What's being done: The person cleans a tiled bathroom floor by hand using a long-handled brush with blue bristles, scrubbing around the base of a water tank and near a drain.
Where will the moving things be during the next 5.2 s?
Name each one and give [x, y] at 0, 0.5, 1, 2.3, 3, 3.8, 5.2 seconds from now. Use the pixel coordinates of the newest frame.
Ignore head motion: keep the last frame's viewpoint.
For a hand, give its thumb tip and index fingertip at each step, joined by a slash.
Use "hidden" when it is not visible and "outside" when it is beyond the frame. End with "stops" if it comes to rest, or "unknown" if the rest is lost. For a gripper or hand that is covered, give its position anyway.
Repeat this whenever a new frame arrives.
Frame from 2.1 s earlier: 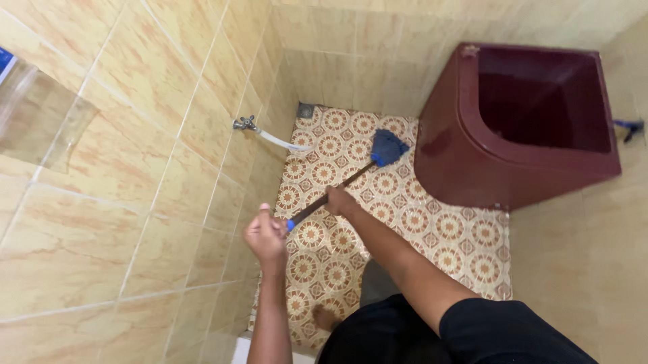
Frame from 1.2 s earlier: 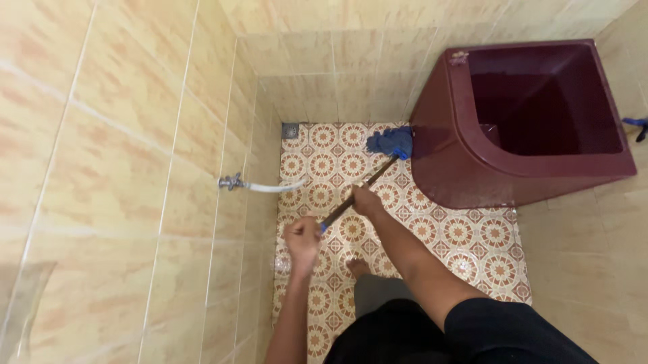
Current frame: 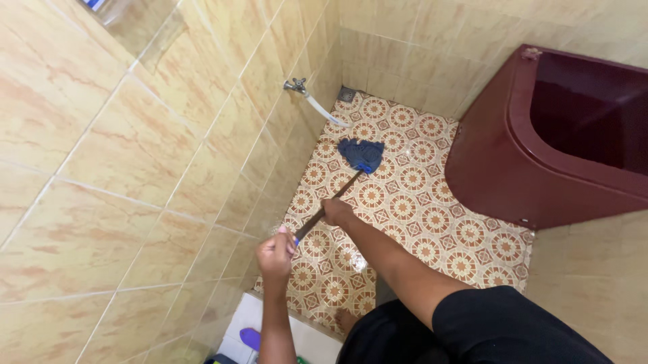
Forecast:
long-handled blue mop: [346, 186] [396, 129] [419, 115] [366, 141] [373, 101] [405, 160] [356, 171]
left hand: [281, 228]/[288, 252] [362, 167]/[367, 183] [393, 151]/[400, 170] [363, 193]/[376, 214] [335, 137]/[350, 155] [352, 182]/[352, 202] [316, 219]/[325, 241]
right hand: [322, 219]/[325, 212] [375, 165]/[376, 157] [396, 152]/[396, 145] [355, 178]/[355, 176] [355, 147]/[355, 142] [376, 187]/[377, 183] [335, 198]/[336, 193]

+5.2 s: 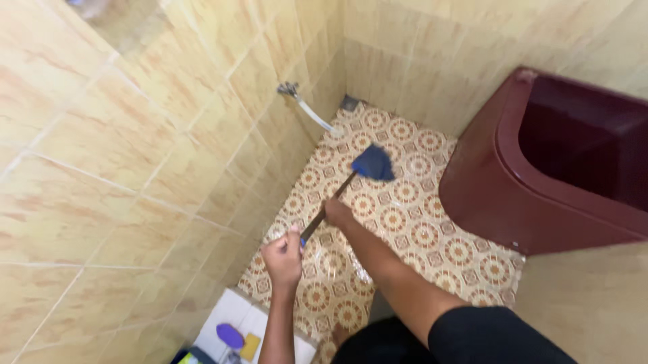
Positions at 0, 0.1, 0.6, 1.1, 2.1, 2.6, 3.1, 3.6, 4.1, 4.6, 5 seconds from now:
long-handled blue mop: [343, 186] [331, 192] [347, 153] [377, 103] [315, 170] [336, 118] [343, 112] [361, 172] [394, 201] [436, 156] [442, 150]
left hand: [293, 229]/[300, 253] [288, 230]/[295, 253] [316, 187]/[320, 208] [380, 134]/[379, 151] [288, 213]/[296, 235] [324, 150]/[328, 168] [332, 143]/[333, 163] [304, 200]/[306, 220] [319, 213]/[317, 233] [393, 175]/[389, 190] [404, 172]/[399, 190]
right hand: [324, 211]/[325, 206] [316, 222]/[315, 218] [331, 187]/[332, 181] [371, 141]/[365, 133] [309, 204]/[308, 198] [333, 155]/[331, 150] [338, 150]/[335, 143] [340, 200]/[339, 192] [361, 220]/[363, 215] [402, 183]/[409, 178] [412, 181]/[415, 173]

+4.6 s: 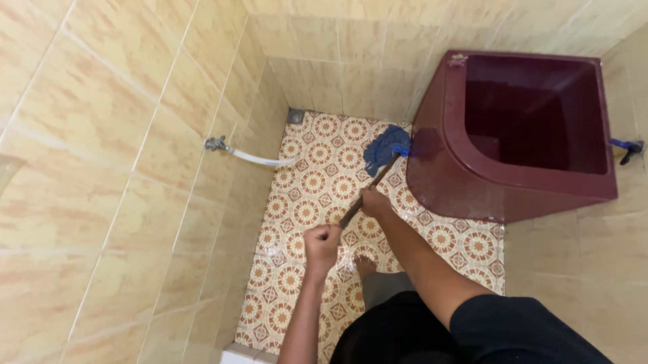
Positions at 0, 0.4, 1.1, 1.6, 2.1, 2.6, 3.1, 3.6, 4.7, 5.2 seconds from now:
long-handled blue mop: [379, 178] [383, 169] [328, 251] [331, 215] [357, 153] [329, 198] [268, 265] [283, 196] [268, 224] [250, 216]
left hand: [337, 224]/[337, 243] [347, 217]/[347, 239] [267, 332]/[275, 351] [277, 281]/[285, 299] [332, 199]/[334, 222] [284, 270]/[294, 288] [206, 360]/outside [248, 266]/[257, 286] [236, 313]/[252, 327] [218, 295]/[232, 307]
right hand: [357, 205]/[362, 197] [367, 199]/[367, 191] [314, 272]/[315, 260] [318, 244]/[318, 234] [345, 186]/[345, 176] [322, 232]/[324, 220] [266, 290]/[268, 281] [286, 227]/[283, 218] [276, 252]/[273, 244] [260, 247]/[259, 240]

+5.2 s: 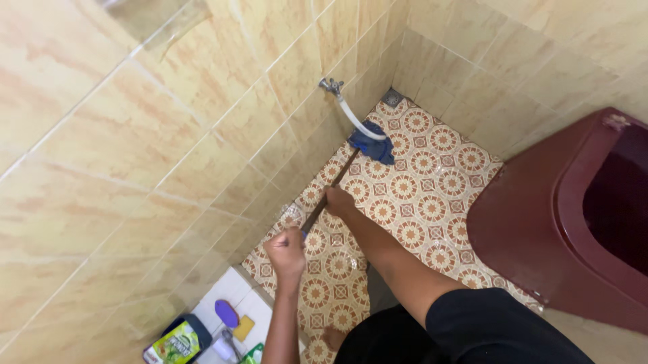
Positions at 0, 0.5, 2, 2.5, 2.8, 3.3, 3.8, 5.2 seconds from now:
long-handled blue mop: [340, 175] [391, 116] [437, 221] [488, 175] [483, 175] [392, 224] [390, 257] [407, 216]
left hand: [293, 229]/[300, 246] [373, 161]/[374, 178] [363, 245]/[362, 260] [426, 188]/[426, 200] [412, 186]/[412, 201] [299, 249]/[298, 270] [276, 234]/[277, 256] [328, 253]/[331, 268]
right hand: [323, 205]/[325, 198] [374, 152]/[373, 145] [400, 232]/[402, 227] [444, 192]/[448, 188] [435, 196]/[439, 189] [354, 234]/[357, 229] [347, 250]/[351, 245] [372, 226]/[377, 223]

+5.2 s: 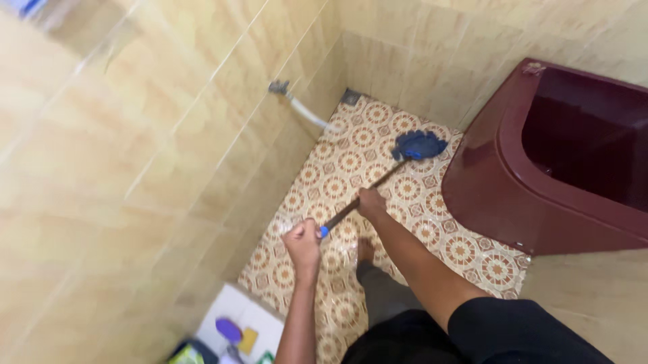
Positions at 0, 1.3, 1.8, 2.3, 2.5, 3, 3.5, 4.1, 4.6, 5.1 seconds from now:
long-handled blue mop: [382, 180] [375, 117] [364, 142] [313, 224] [312, 218] [342, 134] [359, 130] [334, 246] [331, 247] [363, 149]
left hand: [313, 224]/[318, 236] [364, 169]/[370, 180] [337, 201]/[348, 210] [277, 311]/[295, 324] [271, 299]/[290, 315] [330, 192]/[340, 201] [344, 187]/[353, 196] [309, 351]/[327, 361] [284, 358]/outside [343, 204]/[353, 213]
right hand: [356, 203]/[360, 199] [364, 153]/[363, 146] [350, 180]/[350, 174] [303, 259]/[304, 251] [304, 252]/[303, 244] [335, 172]/[331, 161] [349, 168]/[352, 161] [325, 281]/[323, 268] [322, 282]/[318, 275] [351, 185]/[350, 177]

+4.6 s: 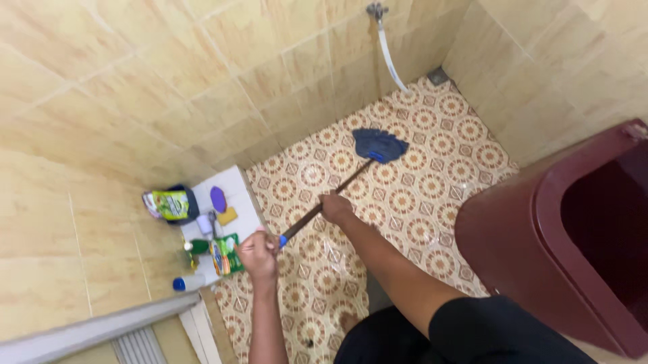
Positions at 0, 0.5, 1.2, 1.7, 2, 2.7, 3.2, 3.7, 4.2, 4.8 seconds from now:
long-handled blue mop: [347, 182] [431, 119] [432, 155] [429, 188] [469, 167] [490, 148] [378, 191] [404, 284] [427, 315] [331, 211]
left hand: [260, 228]/[266, 248] [382, 150]/[385, 161] [361, 147]/[357, 162] [353, 182]/[343, 197] [398, 172]/[386, 186] [418, 133]/[414, 145] [289, 137]/[282, 152] [331, 207]/[323, 216] [359, 253]/[349, 266] [231, 157]/[225, 177]
right hand: [321, 209]/[321, 203] [398, 149]/[401, 142] [390, 173]/[398, 167] [390, 196]/[396, 189] [424, 178]/[432, 175] [441, 160]/[447, 157] [340, 185]/[345, 183] [368, 257]/[374, 255] [389, 282]/[392, 279] [305, 196]/[310, 193]

